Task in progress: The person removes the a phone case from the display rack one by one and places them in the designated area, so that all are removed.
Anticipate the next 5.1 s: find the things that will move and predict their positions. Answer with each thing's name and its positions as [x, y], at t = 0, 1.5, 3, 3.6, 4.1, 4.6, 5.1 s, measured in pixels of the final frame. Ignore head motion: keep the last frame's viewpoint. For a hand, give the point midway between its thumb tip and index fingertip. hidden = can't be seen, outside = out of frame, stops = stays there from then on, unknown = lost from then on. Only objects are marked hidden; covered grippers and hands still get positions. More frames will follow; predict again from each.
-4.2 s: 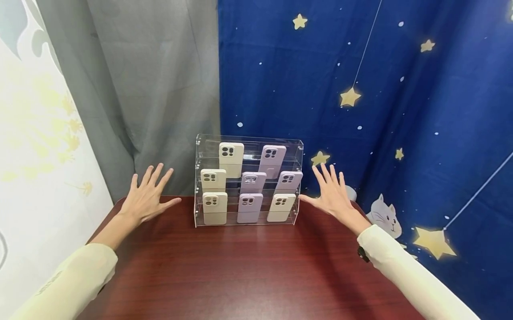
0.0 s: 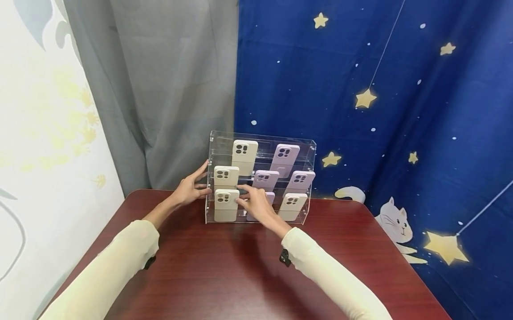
cream phone case: [226, 205] [221, 193] [199, 229] [184, 246] [179, 255] [176, 262] [175, 263]
right hand: [230, 193] [225, 182] [206, 206] [191, 221] [186, 230] [186, 238] [187, 237]

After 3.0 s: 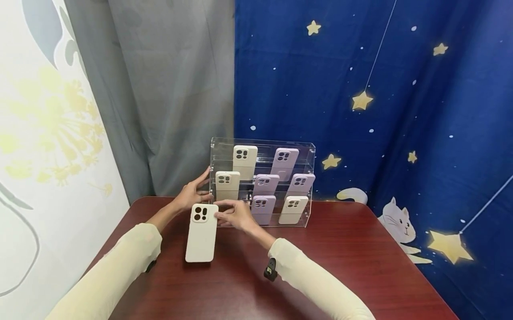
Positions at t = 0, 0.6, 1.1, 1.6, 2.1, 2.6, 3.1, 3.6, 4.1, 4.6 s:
cream phone case: [202, 233] [187, 249] [183, 259] [181, 266] stops
right hand: [208, 210] [194, 225] [189, 234] [189, 242] [191, 241] [194, 236] [200, 230] [212, 223] [232, 215] [255, 205]

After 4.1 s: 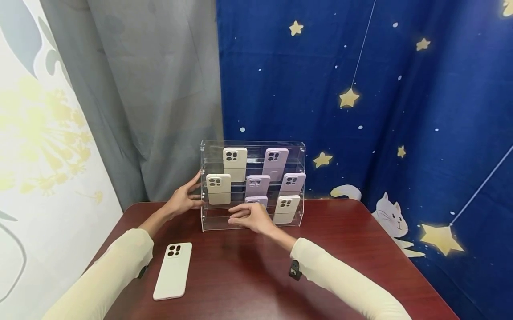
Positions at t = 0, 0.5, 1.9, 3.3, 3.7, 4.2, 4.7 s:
lavender phone case: [256, 209] [256, 209] [254, 210] [238, 203] [231, 213] [217, 233] [208, 249]
right hand: [224, 217] [246, 206] [256, 197] [244, 184] [237, 193] [223, 210] [213, 224]

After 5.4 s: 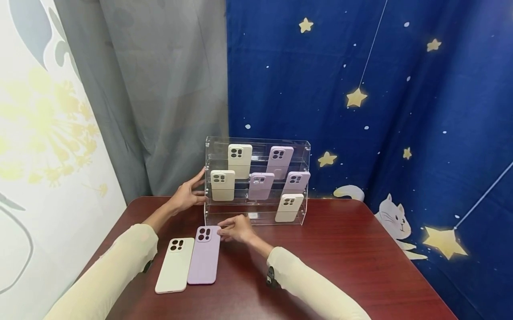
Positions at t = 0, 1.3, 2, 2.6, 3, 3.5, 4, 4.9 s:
right hand: [211, 231] [212, 238] [224, 227] [237, 222] [250, 217] [265, 207] [279, 201] [299, 200]

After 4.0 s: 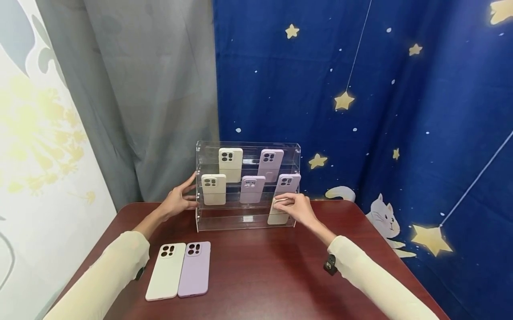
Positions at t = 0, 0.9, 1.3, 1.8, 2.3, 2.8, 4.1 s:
cream phone case: [280, 211] [281, 210] [281, 210] [280, 208] [278, 204] [270, 198] [238, 224]
right hand: [270, 203] [290, 202] [290, 198] [287, 197] [285, 193] [278, 186] [245, 202]

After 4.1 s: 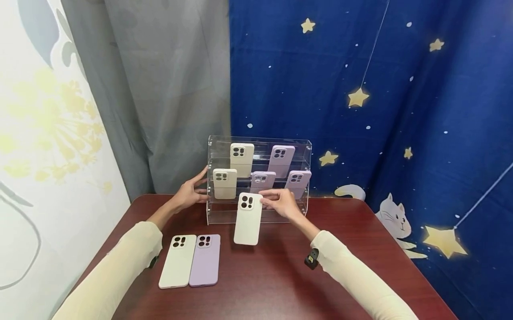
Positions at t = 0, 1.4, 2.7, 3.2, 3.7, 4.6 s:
cream phone case: [248, 219] [233, 252] [232, 257] stops
right hand: [255, 198] [238, 229] [245, 228] [261, 217] [280, 208] [306, 187]

